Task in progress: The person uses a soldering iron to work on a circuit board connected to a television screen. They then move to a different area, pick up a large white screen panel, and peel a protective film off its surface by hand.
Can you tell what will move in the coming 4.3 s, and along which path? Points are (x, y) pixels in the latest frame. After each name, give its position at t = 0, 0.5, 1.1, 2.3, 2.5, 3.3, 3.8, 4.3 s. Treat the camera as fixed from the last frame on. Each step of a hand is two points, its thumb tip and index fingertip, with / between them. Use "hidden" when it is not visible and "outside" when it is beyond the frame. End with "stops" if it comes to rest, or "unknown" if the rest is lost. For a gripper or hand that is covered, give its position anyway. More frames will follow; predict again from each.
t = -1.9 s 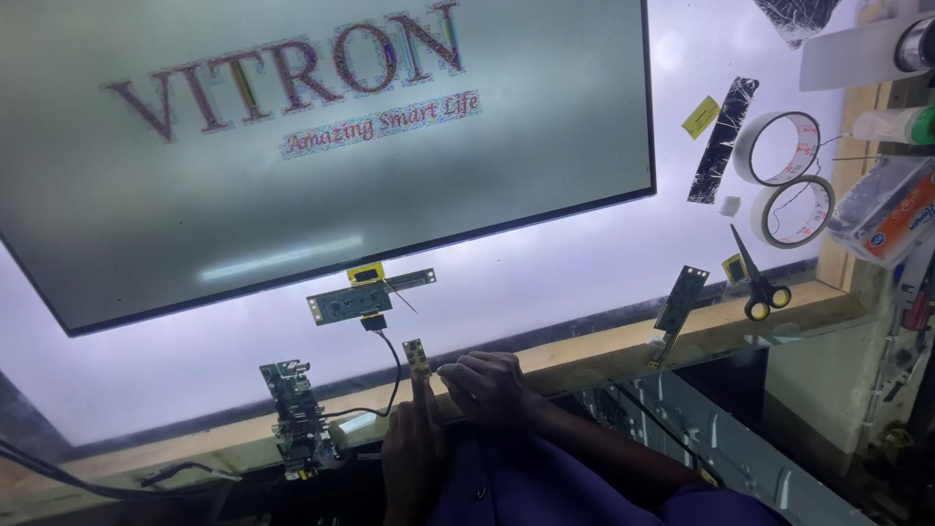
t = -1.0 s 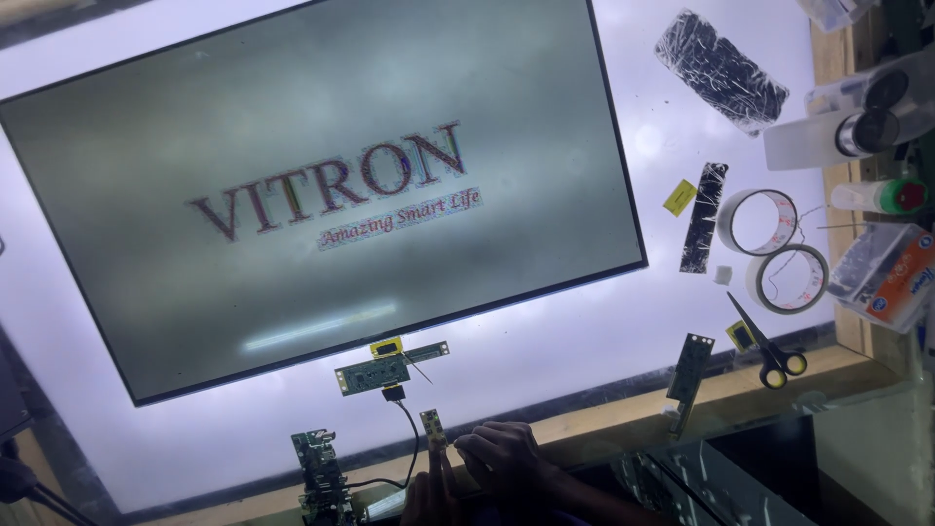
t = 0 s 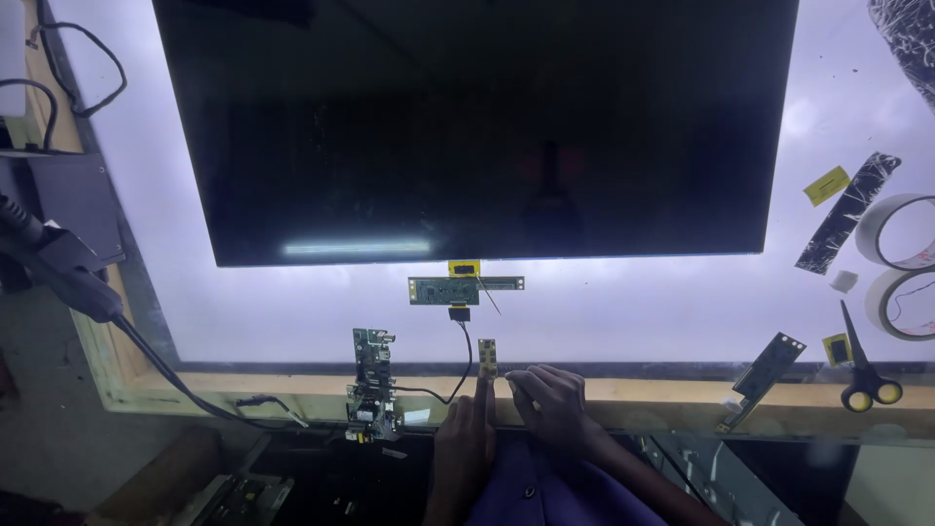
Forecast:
black soldering iron: (48, 253) (48, 253) (48, 253) (23, 271) outside (107, 437) (202, 456) (242, 434)
left hand: (484, 425)/(483, 374) (486, 426)/(483, 378) (483, 438)/(479, 389) (57, 305)/(98, 278) (7, 357)/(65, 299) (100, 447)/(73, 394) (262, 400)/(240, 367) (327, 375)/(301, 354)
right hand: (514, 377)/(507, 382) (518, 382)/(511, 386) (515, 388)/(511, 394) (505, 395)/(495, 396) (506, 394)/(500, 392) (509, 383)/(500, 381) (467, 321)/(471, 313) (478, 316)/(470, 313)

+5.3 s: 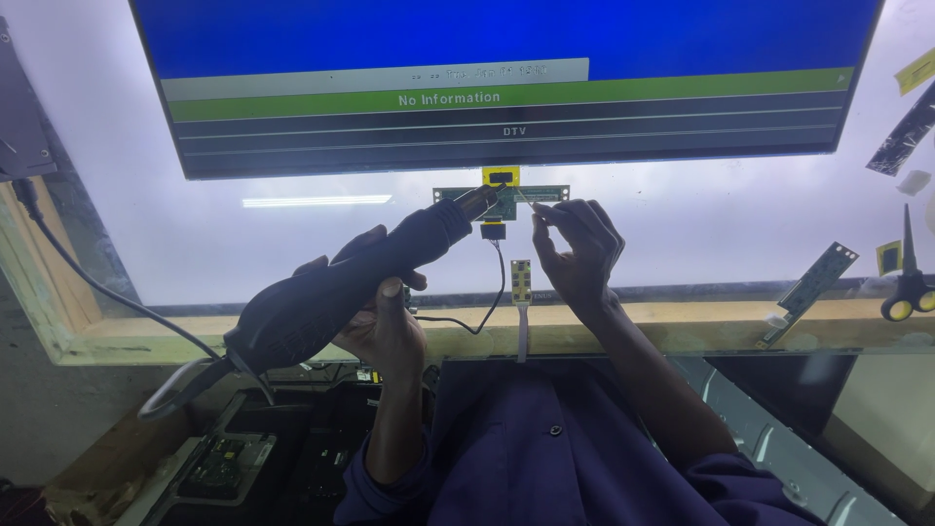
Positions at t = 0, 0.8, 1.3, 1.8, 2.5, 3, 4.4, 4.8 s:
black soldering iron: (362, 272) (373, 271) (389, 261) stops
left hand: (390, 263)/(354, 238) (400, 263)/(365, 240) (419, 252)/(385, 228) (423, 252)/(384, 229) stops

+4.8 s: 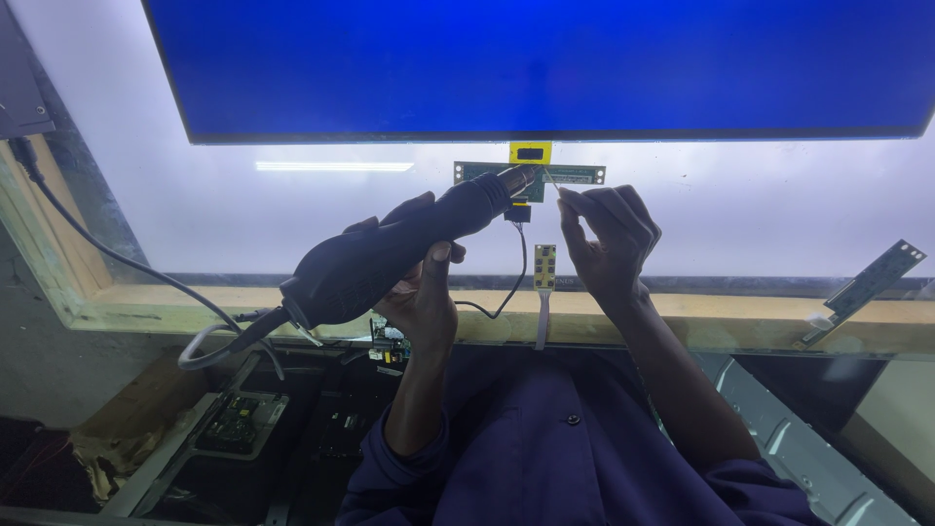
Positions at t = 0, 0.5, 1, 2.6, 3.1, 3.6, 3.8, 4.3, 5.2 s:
black soldering iron: (403, 241) (403, 240) (356, 255) hidden hidden hidden outside outside outside
left hand: (444, 232)/(405, 210) (443, 234)/(411, 209) (363, 249)/(337, 221) unknown
right hand: (566, 198)/(556, 196) (567, 198)/(558, 197) (564, 197)/(564, 191) (611, 185)/(601, 183) (614, 189)/(604, 184) (612, 185)/(604, 181) (601, 192)/(590, 190) (596, 203)/(578, 202) (583, 216)/(575, 217)

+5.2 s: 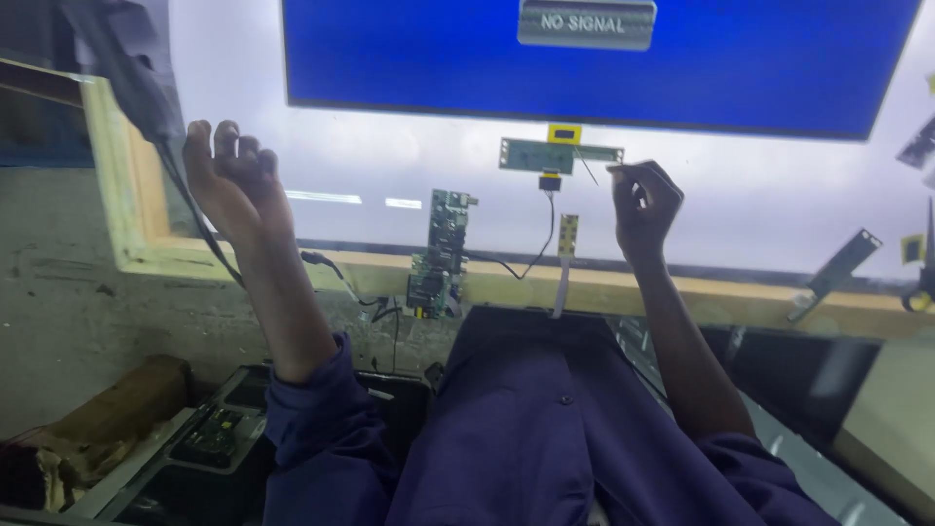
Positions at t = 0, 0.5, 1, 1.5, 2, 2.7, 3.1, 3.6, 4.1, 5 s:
left hand: (206, 133)/(225, 137) (549, 297)/(566, 262) (551, 289)/(564, 257) (555, 297)/(560, 260) (557, 309)/(563, 268) (570, 311)/(578, 263) (571, 319)/(581, 268) (566, 316)/(573, 268) (560, 320)/(567, 284) (560, 323)/(568, 282)
right hand: (618, 174)/(611, 174) (580, 268)/(573, 257) (577, 276)/(569, 265) (581, 278)/(568, 268) (587, 281)/(577, 269) (598, 287)/(585, 271) (601, 289)/(587, 274) (598, 291)/(581, 278) (594, 295)/(572, 289) (592, 293)/(571, 284)

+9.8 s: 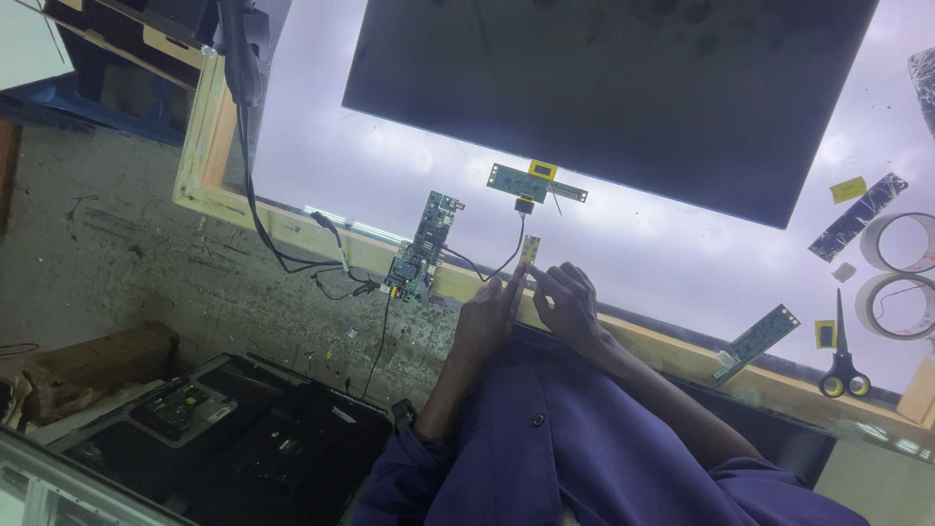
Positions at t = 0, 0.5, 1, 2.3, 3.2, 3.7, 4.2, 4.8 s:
left hand: (507, 307)/(523, 262) (507, 306)/(525, 260) (510, 307)/(526, 262) (512, 308)/(528, 263) (515, 303)/(527, 265) (512, 296)/(526, 259) stops
right hand: (541, 284)/(527, 271) (540, 285)/(527, 270) (542, 284)/(529, 272) (544, 285)/(529, 271) (548, 278)/(535, 264) (559, 265)/(544, 247) (565, 255)/(552, 240) (565, 252)/(557, 239)

